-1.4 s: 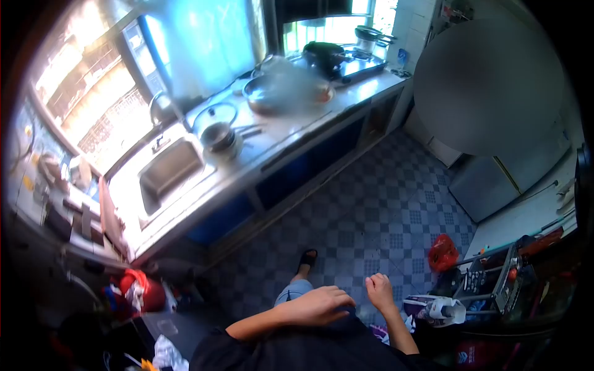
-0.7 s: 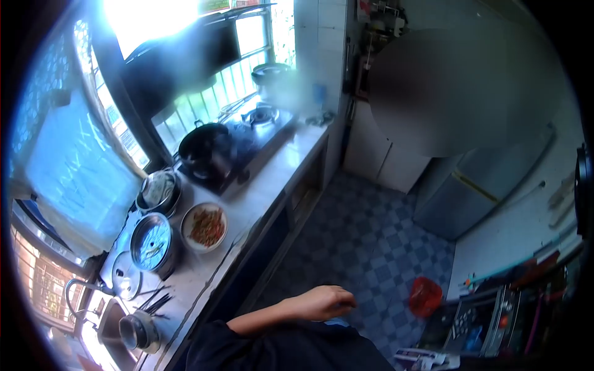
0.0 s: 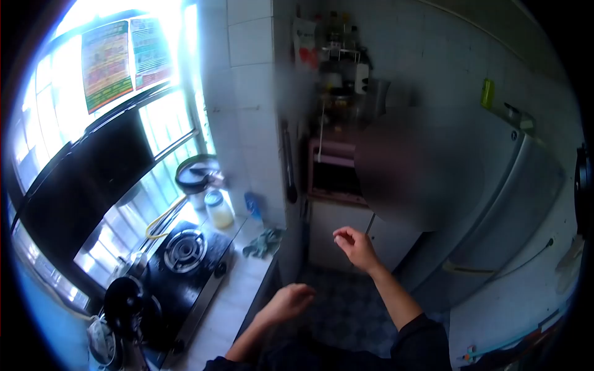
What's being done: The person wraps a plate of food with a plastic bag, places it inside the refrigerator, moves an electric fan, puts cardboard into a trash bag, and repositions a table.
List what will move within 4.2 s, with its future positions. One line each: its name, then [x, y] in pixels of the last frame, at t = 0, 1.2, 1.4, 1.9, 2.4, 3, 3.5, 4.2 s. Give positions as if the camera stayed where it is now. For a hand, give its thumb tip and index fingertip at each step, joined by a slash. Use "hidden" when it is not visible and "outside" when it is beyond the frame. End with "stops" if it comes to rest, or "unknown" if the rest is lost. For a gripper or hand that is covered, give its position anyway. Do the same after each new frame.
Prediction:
clear plastic wrap: hidden [336, 72] [310, 112] [242, 367] outside hidden outside hidden
left hand: [310, 301]/[313, 295] [329, 71]/[320, 65] [300, 127]/[296, 132] outside outside unknown
right hand: [339, 238]/[338, 237] [340, 53]/[338, 57] [315, 77]/[314, 83] [169, 290]/[178, 301] unknown

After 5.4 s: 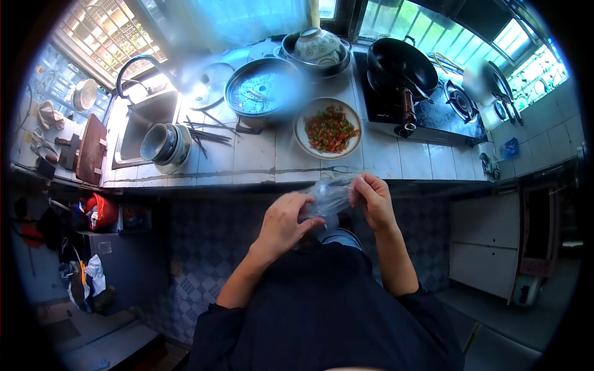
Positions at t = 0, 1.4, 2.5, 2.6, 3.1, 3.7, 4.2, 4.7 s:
clear plastic wrap: [329, 199] [325, 203] [368, 192] [369, 191] [317, 206] [319, 194] [328, 164] [324, 137]
left hand: [319, 216]/[311, 203] [222, 187]/[239, 204] [327, 195]/[325, 194] [329, 193]/[327, 191] [305, 188]/[304, 187] [304, 159]/[303, 162] [268, 159]/[269, 162] [273, 129]/[275, 132]
right hand: [357, 179]/[355, 188] [419, 154]/[404, 176] [444, 148]/[435, 159] [402, 156]/[425, 137] [344, 166]/[345, 148] [324, 147]/[317, 172] [389, 141]/[391, 155] [368, 127]/[367, 119]

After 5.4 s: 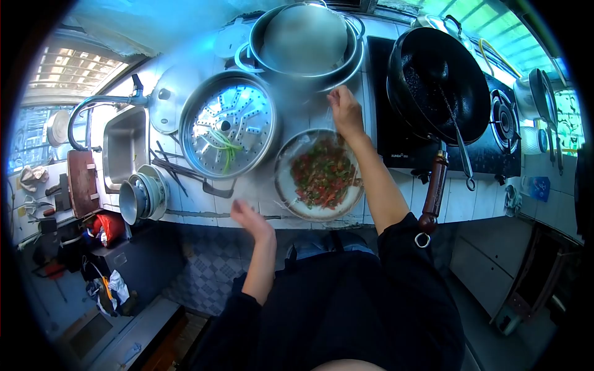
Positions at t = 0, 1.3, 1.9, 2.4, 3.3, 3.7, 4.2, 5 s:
clear plastic wrap: [311, 167] [316, 173] [321, 176] [316, 197] [340, 292] [426, 324] [471, 348] [483, 343]
plate of stir-fried peppers: [318, 174] [319, 177] [320, 175] [316, 195] [337, 273] [424, 305] [467, 338] [475, 335]
left hand: [240, 201]/[238, 201] [277, 180]/[268, 169] [283, 185]/[274, 172] [271, 191]/[288, 187] [292, 304]/[309, 284] [390, 343]/[410, 329] [466, 349]/[471, 341] [485, 334]/[484, 330]
right hand: [330, 96]/[336, 94] [303, 128]/[302, 123] [337, 122]/[335, 122] [354, 150]/[346, 157] [378, 315]/[389, 302] [422, 334]/[428, 325] outside [491, 345]/[490, 345]

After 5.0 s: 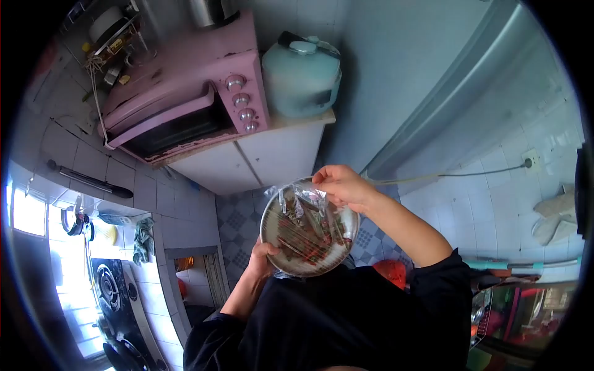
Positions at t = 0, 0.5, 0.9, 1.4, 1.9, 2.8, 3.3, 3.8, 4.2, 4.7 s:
clear plastic wrap: [308, 224] [337, 197] [334, 207] [324, 212] [328, 206] [336, 206] [343, 208] [334, 180] [315, 190] [328, 192]
plate of stir-fried peppers: [310, 228] [337, 205] [337, 212] [325, 215] [327, 212] [337, 209] [343, 208] [334, 180] [315, 191] [329, 195]
left hand: [273, 251]/[285, 229] [307, 241]/[312, 220] [309, 247]/[314, 230] [294, 249]/[299, 226] [297, 243]/[303, 221] [307, 235]/[315, 219] [310, 227]/[321, 210] [305, 182]/[290, 160] [260, 188]/[285, 177] [292, 203]/[301, 195]
right hand: [315, 185]/[317, 185] [330, 142]/[327, 139] [351, 161]/[350, 161] [349, 156]/[355, 155] [329, 164]/[332, 160] [371, 140]/[363, 132] [349, 176]/[339, 183] [360, 157]/[346, 160] [353, 169]/[334, 170] [377, 154]/[353, 157]

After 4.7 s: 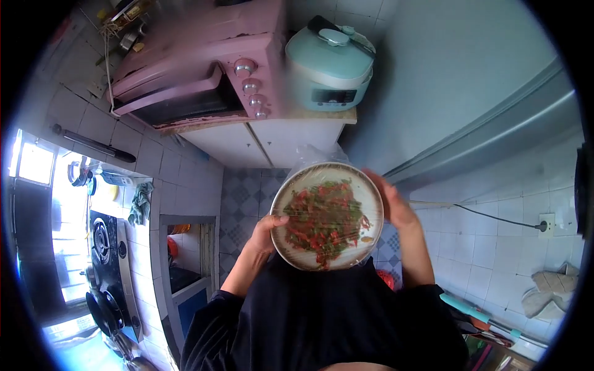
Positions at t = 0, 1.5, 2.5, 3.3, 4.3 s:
clear plastic wrap: [327, 213] [315, 241] [437, 203] [448, 136] [438, 181]
plate of stir-fried peppers: [327, 217] [315, 241] [437, 203] [448, 136] [438, 181]
grey refrigerator door: [487, 153] [485, 125] [521, 221] stops
long green gourd: hidden hidden [531, 97] [531, 97] [537, 109]
left hand: [283, 218]/[298, 207] [273, 273]/[278, 243] [411, 203]/[418, 184] [444, 137]/[442, 123] [416, 175]/[420, 162]
right hand: [392, 187]/[367, 178] [379, 190]/[382, 184] [471, 237]/[486, 227] [447, 172]/[442, 161] [523, 111]/[538, 118]

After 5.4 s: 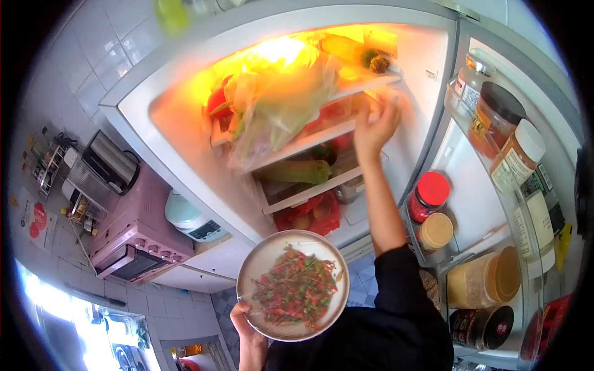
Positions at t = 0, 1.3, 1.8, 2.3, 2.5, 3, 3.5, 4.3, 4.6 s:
clear plastic wrap: [292, 286] [292, 286] [343, 224] [378, 107] [372, 95] [364, 54] hidden hidden hidden
plate of stir-fried peppers: [292, 286] [292, 286] [343, 224] [378, 107] [372, 95] [363, 58] [351, 55] [354, 54] [356, 60]
long green gourd: [353, 52] [312, 180] hidden hidden hidden hidden hidden hidden hidden
left hand: [248, 308]/[260, 285] [243, 303]/[256, 283] [274, 233]/[299, 210] [318, 106]/[334, 85] [319, 103]/[329, 81] [343, 60]/[325, 52] [331, 31]/[301, 57] [327, 33]/[305, 44] [342, 54]/[335, 57]
right hand: [367, 104]/[378, 98] [333, 201]/[342, 180] [317, 161]/[322, 141] [400, 176]/[405, 152] [406, 178]/[432, 154] [391, 65]/[411, 65] [366, 33]/[360, 38] [349, 27]/[341, 28] [363, 66]/[359, 65]

